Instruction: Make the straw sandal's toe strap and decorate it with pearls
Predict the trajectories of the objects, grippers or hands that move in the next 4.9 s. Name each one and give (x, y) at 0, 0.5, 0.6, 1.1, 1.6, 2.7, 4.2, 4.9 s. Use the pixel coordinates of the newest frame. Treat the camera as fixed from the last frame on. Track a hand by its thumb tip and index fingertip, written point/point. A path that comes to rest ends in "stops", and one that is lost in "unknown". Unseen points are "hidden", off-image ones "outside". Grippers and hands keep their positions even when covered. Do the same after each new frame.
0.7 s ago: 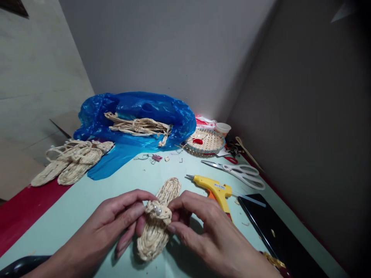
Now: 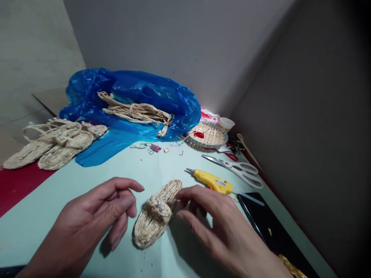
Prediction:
woven straw sandal with braided strap: (157, 214) (157, 214) (157, 214) (160, 214) (156, 235) (153, 239) (149, 236) (163, 231)
small pearl bead: hidden hidden hidden (190, 199) hidden (167, 220) (166, 215) hidden

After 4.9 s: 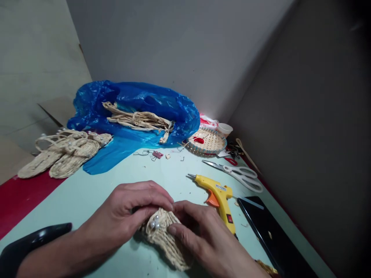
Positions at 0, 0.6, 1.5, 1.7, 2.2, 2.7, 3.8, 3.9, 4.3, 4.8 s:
woven straw sandal with braided strap: (166, 237) (166, 224) (170, 236) (169, 237) (166, 236) (165, 237) (149, 243) (152, 240) (165, 208) (153, 226)
left hand: (159, 203)/(175, 213) (159, 211)/(161, 204) (164, 224)/(169, 227) (169, 227)/(167, 230) (169, 228)/(165, 232) (170, 228)/(165, 230) (154, 193)/(158, 224) (150, 193)/(161, 208) (154, 200)/(150, 198) (164, 210)/(170, 198)
right hand: (171, 225)/(172, 227) (167, 219)/(177, 216) (170, 235)/(163, 220) (166, 234)/(159, 217) (165, 231)/(161, 214) (164, 231)/(158, 217) (165, 215)/(162, 220) (169, 210)/(167, 221) (184, 196)/(180, 202) (178, 206)/(178, 184)

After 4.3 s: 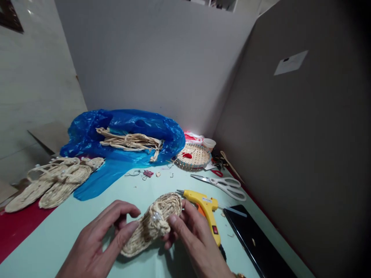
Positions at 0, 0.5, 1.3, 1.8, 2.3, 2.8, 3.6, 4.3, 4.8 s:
woven straw sandal with braided strap: (152, 225) (142, 245) (146, 244) (145, 245) (143, 249) (122, 252) (110, 271) (115, 276) outside
left hand: (142, 218)/(139, 218) (151, 227)/(159, 215) (151, 231)/(157, 210) (143, 224)/(155, 212) (142, 218)/(148, 213) (136, 230)/(151, 210) (141, 236)/(152, 227) (142, 234)/(153, 218) (142, 238)/(154, 225)
right hand: (169, 211)/(167, 218) (164, 221)/(165, 201) (164, 235)/(156, 226) (163, 233)/(155, 227) (163, 233)/(154, 211) (163, 241)/(154, 225) outside/(126, 253) (145, 275)/(130, 252) (149, 269)/(132, 248)

